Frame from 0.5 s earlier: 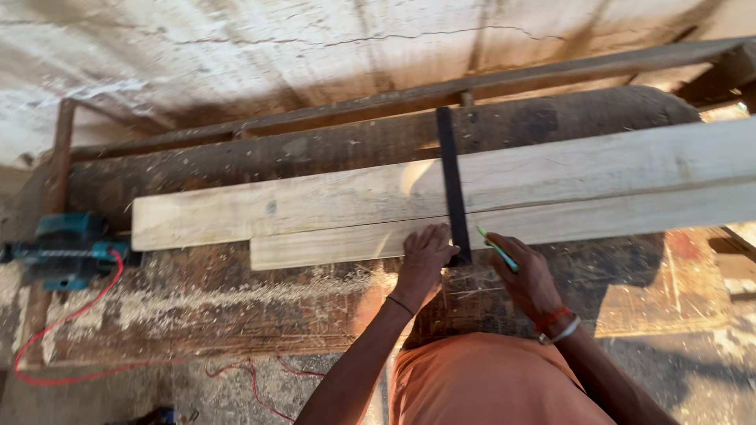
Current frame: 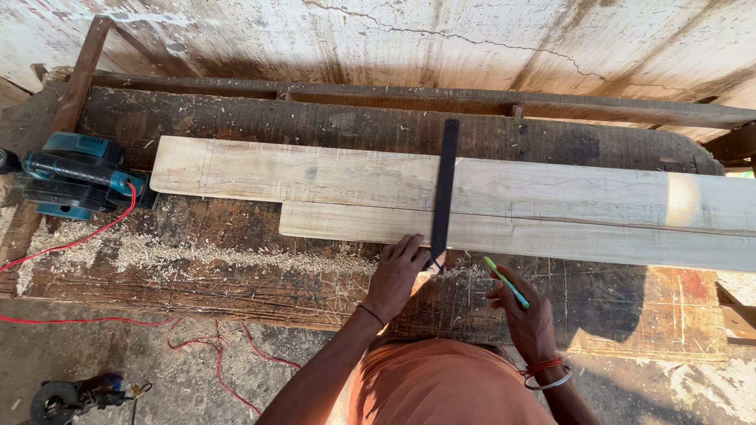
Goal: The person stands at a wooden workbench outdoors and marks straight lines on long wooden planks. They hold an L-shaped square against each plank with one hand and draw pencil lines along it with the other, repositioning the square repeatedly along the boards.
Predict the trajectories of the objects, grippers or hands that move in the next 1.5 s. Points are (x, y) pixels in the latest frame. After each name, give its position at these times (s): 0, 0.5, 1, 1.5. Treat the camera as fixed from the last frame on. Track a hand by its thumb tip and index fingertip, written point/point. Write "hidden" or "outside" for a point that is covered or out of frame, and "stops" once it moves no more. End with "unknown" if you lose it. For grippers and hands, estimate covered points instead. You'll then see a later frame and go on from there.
black L-shaped square: (444, 192) (412, 185) (399, 184) (412, 184)
green pencil: (507, 283) (486, 269) (467, 258) (439, 271)
left hand: (413, 266)/(425, 253) (382, 262)/(403, 245) (358, 265)/(388, 245) (381, 261)/(405, 249)
right hand: (501, 285)/(498, 267) (479, 271)/(475, 252) (461, 258)/(461, 240) (431, 269)/(437, 253)

